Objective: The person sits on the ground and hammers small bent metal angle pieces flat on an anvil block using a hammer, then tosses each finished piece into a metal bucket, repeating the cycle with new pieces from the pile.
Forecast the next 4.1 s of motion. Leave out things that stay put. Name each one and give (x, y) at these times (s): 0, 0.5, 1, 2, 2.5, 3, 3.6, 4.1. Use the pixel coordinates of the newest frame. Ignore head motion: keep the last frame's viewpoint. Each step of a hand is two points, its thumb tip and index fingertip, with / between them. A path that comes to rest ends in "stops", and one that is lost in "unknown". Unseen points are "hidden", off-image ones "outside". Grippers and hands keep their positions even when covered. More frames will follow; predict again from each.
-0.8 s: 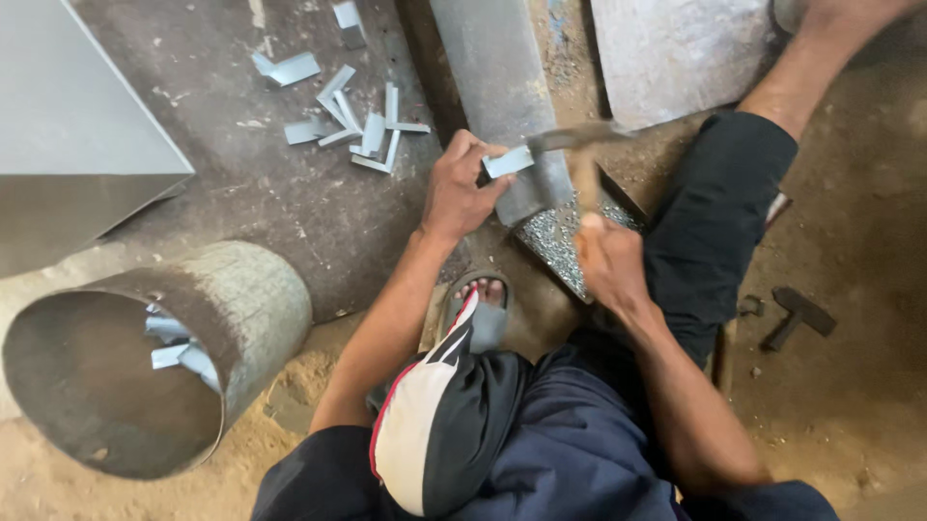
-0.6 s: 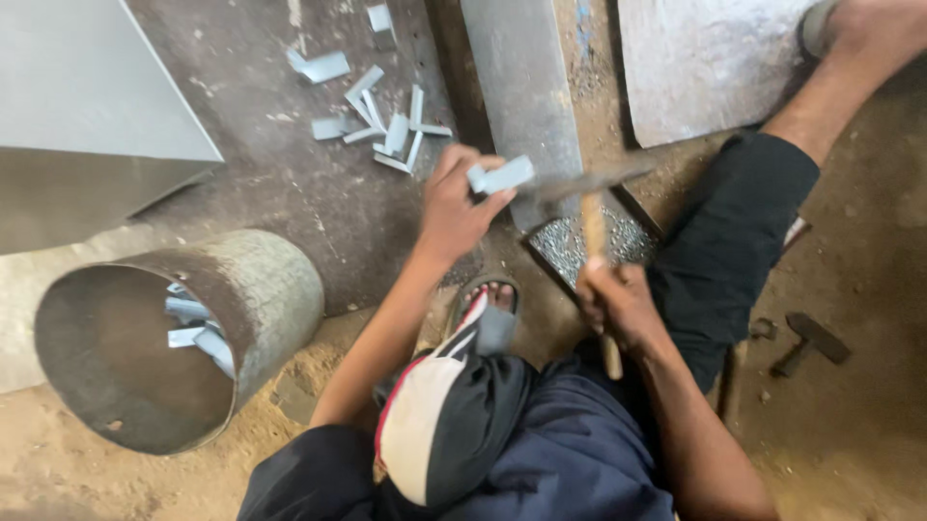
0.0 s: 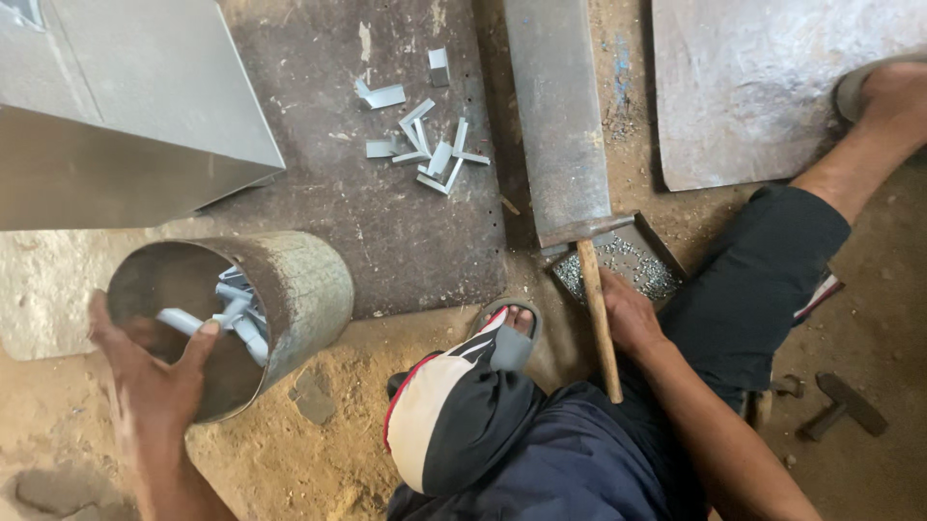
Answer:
wooden-handled hammer: (591, 275) (591, 275) (591, 275) (591, 275) (591, 275) (595, 283) (631, 247) (624, 242)
small metal angle piece: (181, 321) (228, 322) stops
small metal angle piece: (462, 143) (459, 143) (500, 139) (563, 175) (545, 183) (562, 194) stops
left hand: (211, 325)/(100, 283) (463, 156)/(451, 126) (523, 174)/(513, 154) (574, 186)/(558, 121) (549, 196)/(544, 164) (558, 209)/(556, 184) stops
right hand: (598, 302)/(593, 279) (595, 284)/(604, 290) (605, 276)/(606, 272) (599, 206)/(603, 199) (583, 193)/(580, 187) (586, 309)/(611, 297) (640, 292)/(631, 323) (625, 290)/(624, 308)

